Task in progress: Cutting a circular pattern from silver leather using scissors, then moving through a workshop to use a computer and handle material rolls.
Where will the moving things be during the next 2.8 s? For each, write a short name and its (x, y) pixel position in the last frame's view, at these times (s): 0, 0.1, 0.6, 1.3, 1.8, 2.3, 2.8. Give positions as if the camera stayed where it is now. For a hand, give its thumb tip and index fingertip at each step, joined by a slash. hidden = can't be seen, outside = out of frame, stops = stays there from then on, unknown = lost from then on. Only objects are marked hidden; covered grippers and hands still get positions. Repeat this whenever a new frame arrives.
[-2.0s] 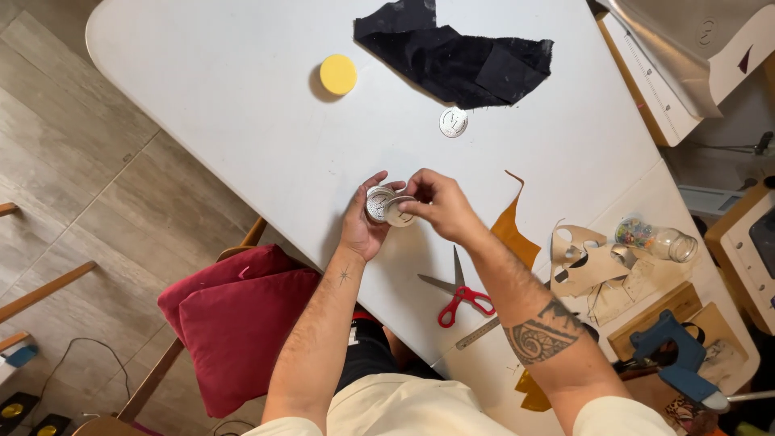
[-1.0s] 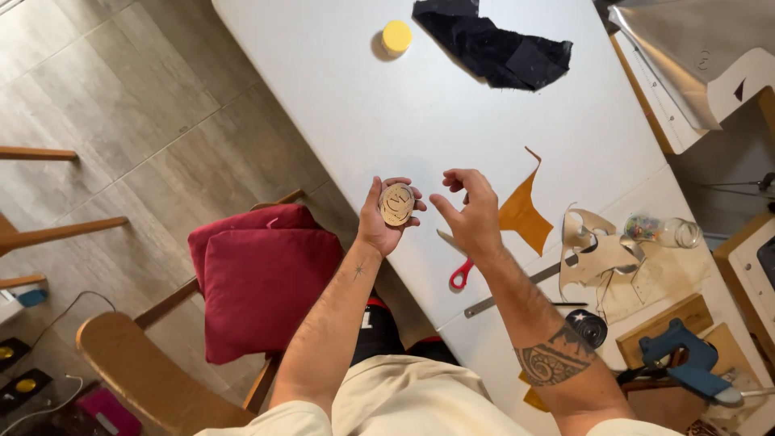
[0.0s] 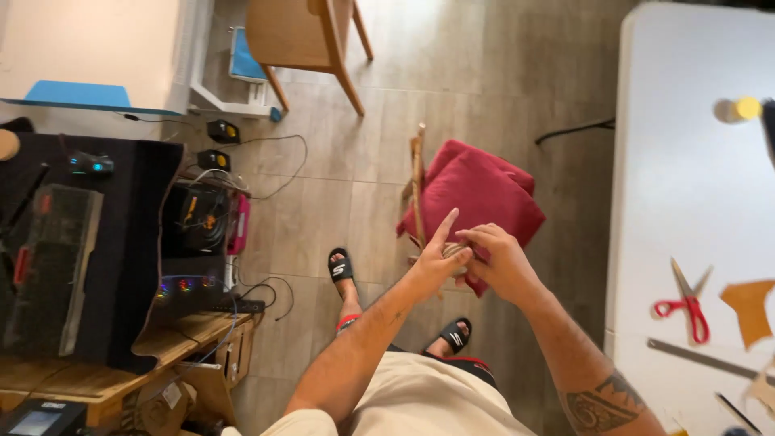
stack of round silver leather cutouts: (455, 252) (405, 230) (243, 89) (130, 82) hidden hidden hidden
round silver monogram cutout: (457, 193) (418, 173) (226, 79) (119, 71) hidden hidden hidden
left hand: (472, 258)/(456, 215) (424, 228)/(421, 194) (224, 87)/(236, 80) (119, 85)/(127, 90) (120, 61)/(87, 54) (133, 7)/outside outside
right hand: (460, 259)/(459, 234) (407, 232)/(407, 212) (249, 92)/(256, 78) (259, 18)/(268, 17) (304, 24)/(312, 26) outside outside

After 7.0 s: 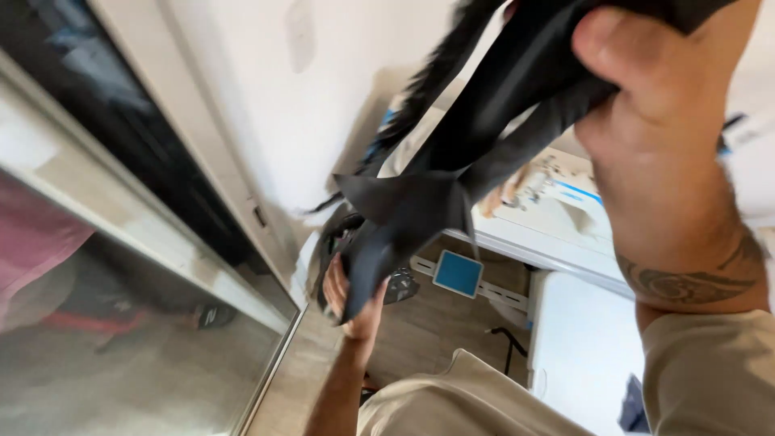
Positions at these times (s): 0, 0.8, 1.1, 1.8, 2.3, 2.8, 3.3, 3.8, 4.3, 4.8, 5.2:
long roll of black and silver leather: (484, 115) (628, 429) outside outside outside outside outside outside outside outside outside
left hand: (386, 277)/(337, 259) outside outside outside outside outside outside outside outside outside outside
right hand: (588, 28)/outside outside outside outside outside outside outside outside outside outside outside

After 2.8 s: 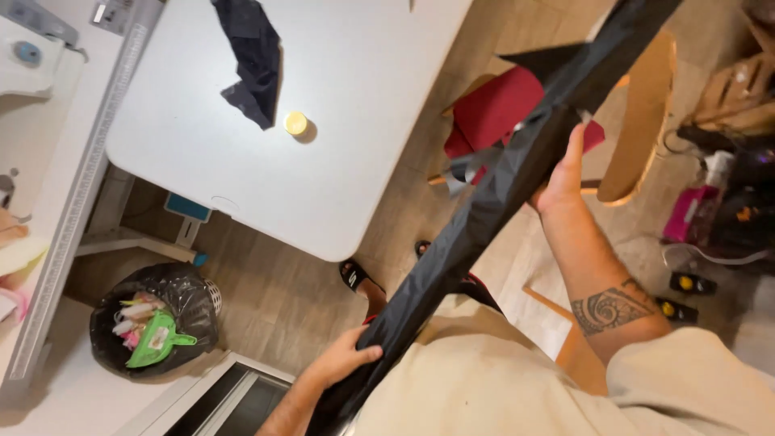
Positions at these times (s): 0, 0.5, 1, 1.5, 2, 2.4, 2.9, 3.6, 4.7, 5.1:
long roll of black and silver leather: (496, 200) (442, 210) (427, 214) (418, 157) (406, 143) (401, 149) (393, 142) (398, 124) (358, 100) (322, 116)
red-handled scissors: outside outside outside outside outside outside outside outside outside (499, 177)
left hand: (382, 351)/(386, 333) (292, 324)/(306, 358) (273, 321)/(291, 325) (309, 231)/(317, 253) (354, 229)/(338, 203) (355, 232)/(335, 199) (343, 216)/(321, 184) (323, 187)/(314, 161) (274, 152)/(254, 115) (304, 168)/(283, 128)
right hand: (583, 125)/(531, 121) (510, 144)/(472, 124) (469, 148)/(450, 153) (452, 71)/(442, 87) (426, 40)/(427, 57) (409, 39)/(437, 67) (427, 37)/(443, 53) outside outside (496, 202)/(500, 192)

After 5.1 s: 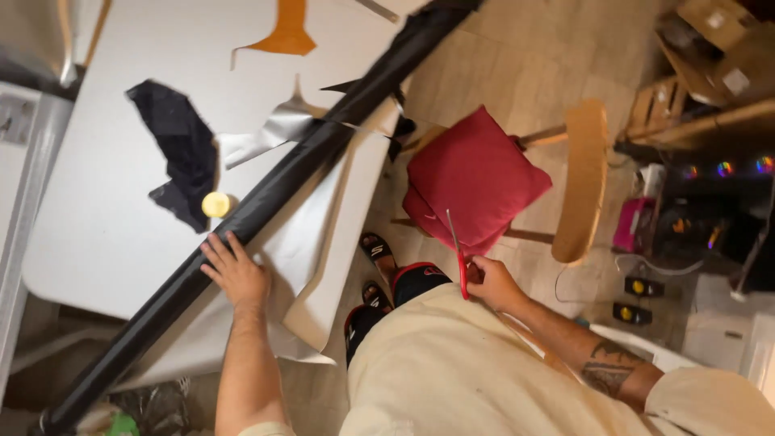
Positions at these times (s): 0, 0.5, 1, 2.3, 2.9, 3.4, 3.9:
long roll of black and silver leather: (272, 194) (296, 149) stops
red-handled scissors: (460, 257) (573, 317) (744, 239) outside outside outside outside
left hand: (258, 269)/(229, 234) (369, 275)/(352, 246) (742, 269)/(724, 236) outside outside outside outside
right hand: (460, 287)/(463, 275) (556, 342)/(562, 316) (712, 274)/(707, 245) outside outside outside outside

